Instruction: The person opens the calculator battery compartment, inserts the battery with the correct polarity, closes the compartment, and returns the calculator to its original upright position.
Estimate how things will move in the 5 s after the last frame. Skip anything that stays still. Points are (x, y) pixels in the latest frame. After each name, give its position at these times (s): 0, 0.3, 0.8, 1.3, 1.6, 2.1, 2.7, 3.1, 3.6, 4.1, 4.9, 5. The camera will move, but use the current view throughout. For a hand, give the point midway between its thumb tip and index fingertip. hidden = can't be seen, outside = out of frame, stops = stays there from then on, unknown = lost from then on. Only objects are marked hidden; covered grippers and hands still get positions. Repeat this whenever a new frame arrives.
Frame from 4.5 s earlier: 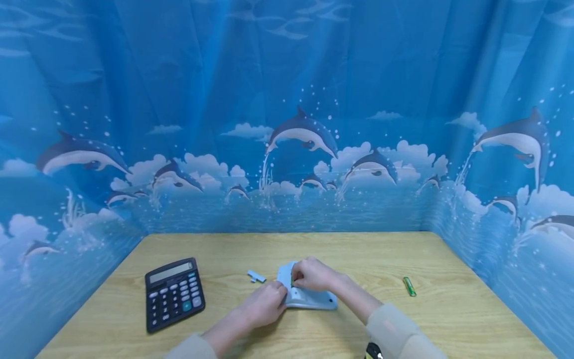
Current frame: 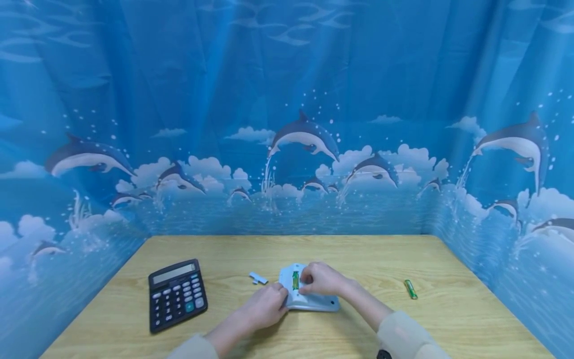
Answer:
light blue battery cover: (258, 278) (258, 278) (260, 280) (261, 279) (261, 280) (261, 279) (259, 280) (258, 282) (256, 285) (257, 285) (267, 276) (272, 277)
left hand: (286, 305) (280, 299) (253, 280) (250, 280) (251, 283) (253, 285) (259, 283) (257, 287) (255, 291) (256, 288) (271, 279) (274, 278)
right hand: (299, 289) (299, 290) (300, 290) (301, 291) (301, 291) (301, 291) (306, 290) (318, 305) (324, 304) stops

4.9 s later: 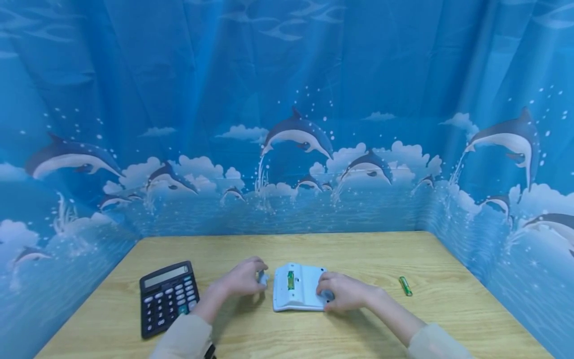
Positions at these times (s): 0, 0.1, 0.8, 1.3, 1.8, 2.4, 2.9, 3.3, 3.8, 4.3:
light blue battery cover: (262, 277) (266, 277) (280, 276) (287, 277) (289, 277) stops
left hand: (266, 279) (269, 279) (287, 277) (293, 280) (293, 281) (293, 283) (295, 284) (294, 285) (292, 282) (293, 288)

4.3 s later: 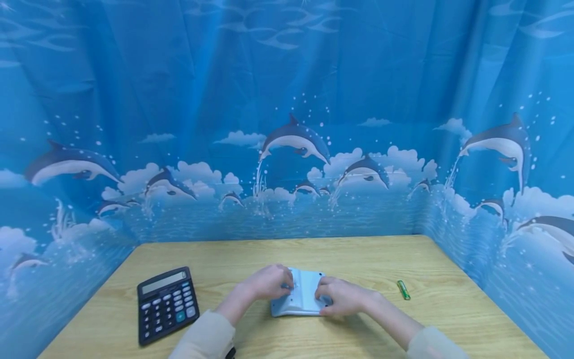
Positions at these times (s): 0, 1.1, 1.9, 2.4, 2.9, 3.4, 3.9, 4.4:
left hand: (291, 292) (290, 291) (290, 291) (284, 290) (282, 278) (284, 275) (284, 272) (280, 275)

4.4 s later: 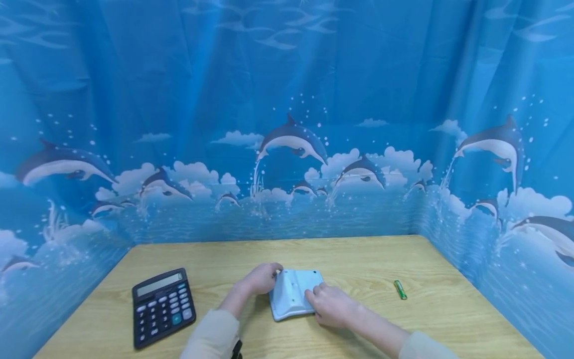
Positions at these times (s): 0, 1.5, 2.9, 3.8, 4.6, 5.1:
light blue calculator: (299, 294) (307, 265) (312, 263) (311, 257) (314, 263) (313, 264)
left hand: (277, 275) (282, 260) (292, 273) (289, 265) (297, 272) (297, 276)
right hand: (313, 305) (321, 270) (328, 262) (327, 264) (331, 268) (330, 270)

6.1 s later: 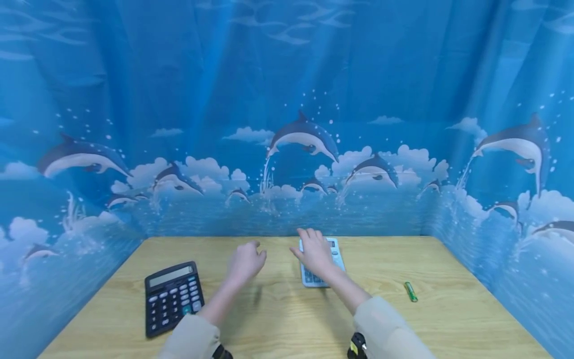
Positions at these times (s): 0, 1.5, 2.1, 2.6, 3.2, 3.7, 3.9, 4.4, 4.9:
black calculator: (174, 298) (174, 298) (174, 299) (174, 298) (178, 295) (194, 280) (202, 278) (227, 270) (239, 271)
right hand: (293, 240) (199, 293) (193, 307) (196, 305) (198, 294) (217, 275) (224, 271) (251, 253) (264, 255)

